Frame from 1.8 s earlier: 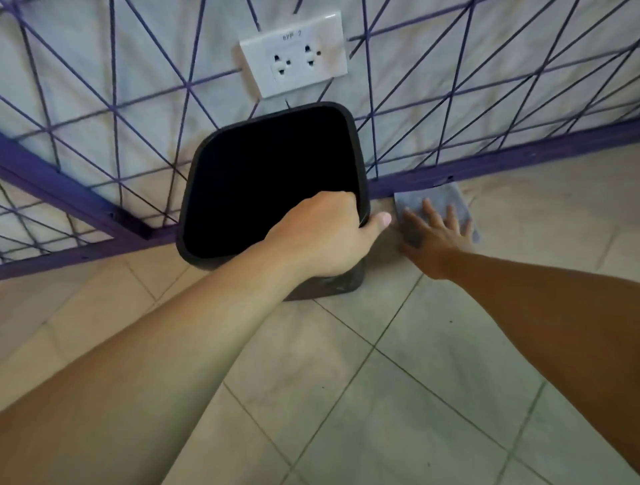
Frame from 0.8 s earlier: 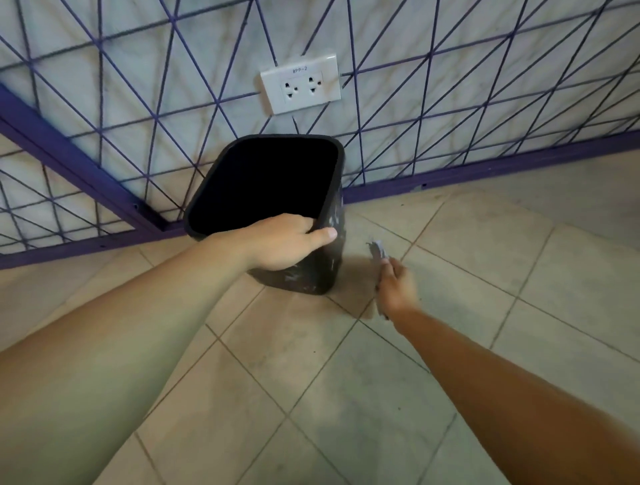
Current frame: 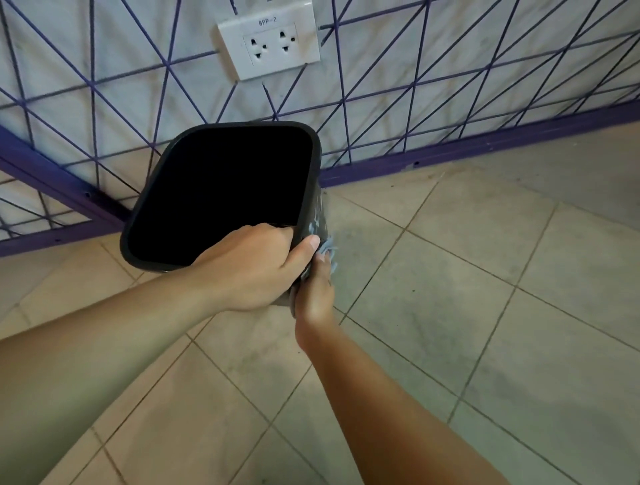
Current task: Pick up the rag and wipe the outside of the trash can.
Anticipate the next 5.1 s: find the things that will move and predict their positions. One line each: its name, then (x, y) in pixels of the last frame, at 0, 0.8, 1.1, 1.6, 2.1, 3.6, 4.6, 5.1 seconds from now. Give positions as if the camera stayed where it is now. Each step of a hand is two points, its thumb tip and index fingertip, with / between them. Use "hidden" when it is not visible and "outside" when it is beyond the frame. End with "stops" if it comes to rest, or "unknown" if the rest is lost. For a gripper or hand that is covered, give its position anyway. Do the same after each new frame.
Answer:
black plastic trash can: (232, 208) (235, 207) (240, 206) (241, 203) (242, 201) (241, 203) (244, 197) (245, 197)
blue-grey rag: (324, 256) (326, 260) (327, 261) (333, 251) (331, 253) (333, 250) (332, 250) (337, 251)
left hand: (318, 231)/(292, 263) (315, 223)/(279, 273) (309, 222)/(270, 274) (309, 220)/(270, 272) (310, 217)/(271, 269) (310, 221)/(274, 270) (315, 221)/(280, 268) (315, 221)/(282, 266)
right hand: (312, 244)/(308, 242) (318, 243)/(318, 242) (315, 249)/(324, 243) (325, 246)/(325, 242) (320, 251)/(327, 244) (325, 246)/(329, 241) (321, 251)/(328, 242) (327, 248)/(324, 246)

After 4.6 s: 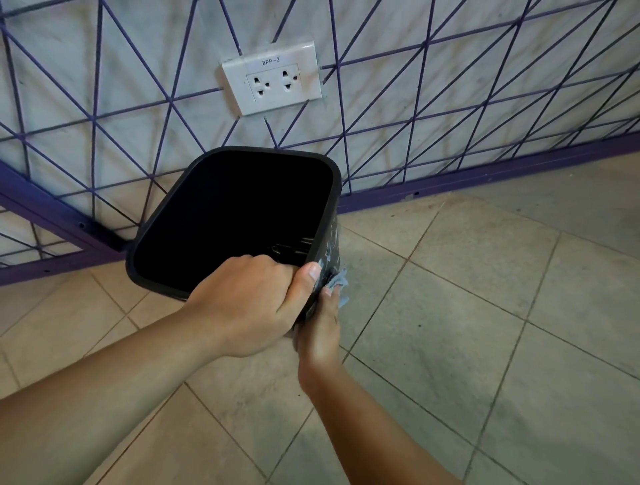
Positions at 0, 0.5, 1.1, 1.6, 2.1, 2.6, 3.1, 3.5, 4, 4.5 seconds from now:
right hand: (323, 286)/(328, 274) (328, 282)/(324, 278) (331, 282)/(326, 276) (331, 281)/(324, 274) (322, 280)/(319, 280) (326, 283)/(326, 278) (327, 285)/(324, 278) (332, 286)/(324, 280) (332, 274)/(324, 273) (335, 265)/(325, 270)

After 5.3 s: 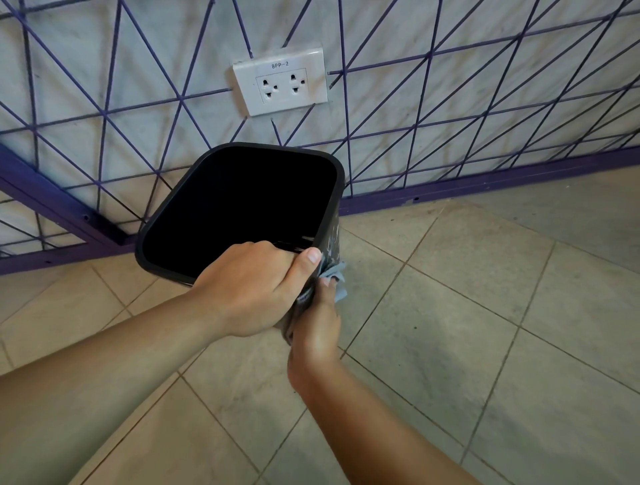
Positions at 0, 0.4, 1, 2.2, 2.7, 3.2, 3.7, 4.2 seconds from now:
blue-grey rag: (330, 279) (337, 261) (338, 250) (331, 242) (334, 244) (328, 253) (327, 248) (330, 240)
left hand: (316, 244)/(280, 296) (314, 243)/(285, 292) (314, 238)/(282, 287) (312, 235)/(295, 285) (311, 233)/(287, 284) (311, 235)/(283, 282) (311, 238)/(282, 286) (311, 236)/(287, 286)
right hand: (325, 269)/(317, 267) (329, 253)/(321, 257) (337, 232)/(324, 243) (314, 251)/(323, 230) (316, 249)/(329, 229) (309, 259)/(329, 231) (305, 264)/(319, 231) (309, 257)/(321, 228)

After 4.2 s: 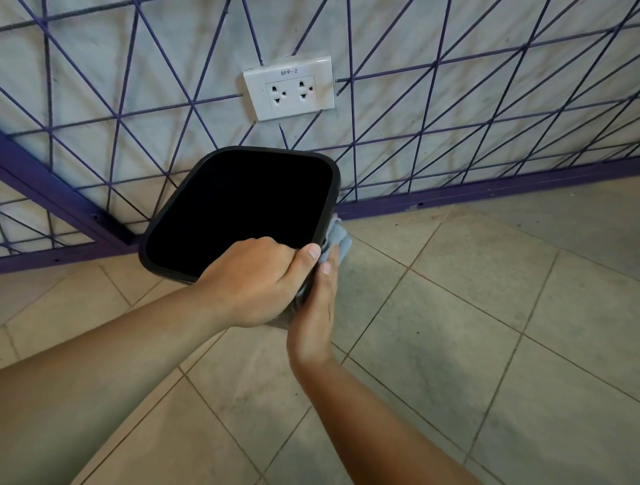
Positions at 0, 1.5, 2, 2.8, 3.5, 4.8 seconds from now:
black plastic trash can: (248, 226) (247, 223) (248, 222) (248, 221) (250, 229) (235, 245)
blue-grey rag: (335, 243) (335, 238) (329, 254) (333, 235) (345, 301) (324, 266)
left hand: (316, 239)/(292, 287) (314, 237)/(292, 284) (315, 235)/(287, 279) (313, 232)/(293, 283) (307, 246)/(294, 273) (306, 273)/(305, 272)
right hand: (314, 259)/(326, 231) (311, 260)/(326, 231) (315, 259)/(330, 233) (312, 258)/(325, 228) (351, 308)/(329, 317) (338, 257)/(315, 249)

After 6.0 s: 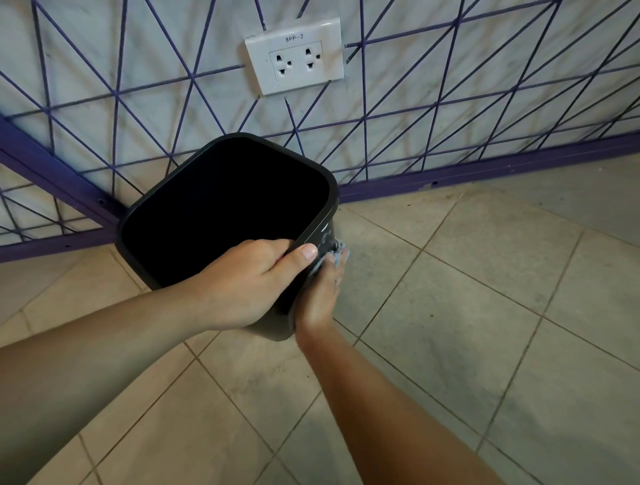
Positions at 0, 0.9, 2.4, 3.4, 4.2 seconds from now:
blue-grey rag: (335, 255) (326, 274) (325, 253) (334, 234) (337, 232)
left hand: (315, 242)/(308, 267) (310, 240)/(302, 271) (310, 240)/(321, 257) (311, 237)/(331, 236) (310, 238)/(329, 231)
right hand: (329, 254)/(336, 244) (323, 257)/(330, 251) (327, 241)/(323, 229) (327, 228)/(335, 200) (328, 222)/(332, 197)

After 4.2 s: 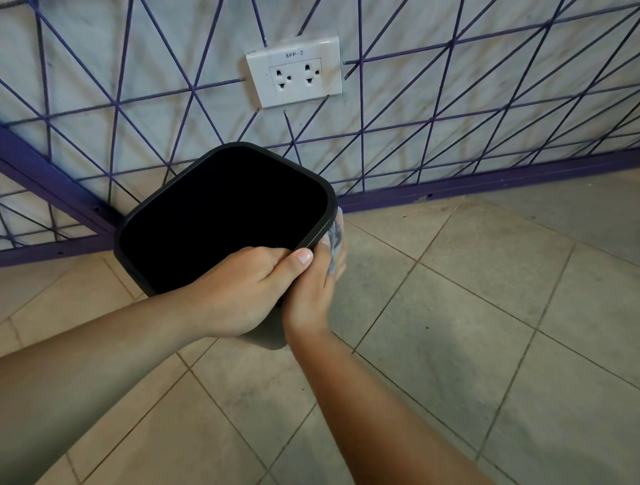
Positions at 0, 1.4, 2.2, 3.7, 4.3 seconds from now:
black plastic trash can: (233, 236) (233, 236) (235, 236) (233, 236) (236, 250)
blue-grey rag: (334, 243) (340, 234) (334, 257) (328, 285) (356, 293)
left hand: (307, 250)/(326, 243) (306, 249)/(324, 259) (304, 246)/(302, 274) (311, 249)/(297, 281) (304, 270)/(322, 222)
right hand: (325, 233)/(329, 208) (334, 230)/(325, 213) (338, 248)/(320, 243) (331, 284)/(332, 267) (370, 278)/(363, 265)

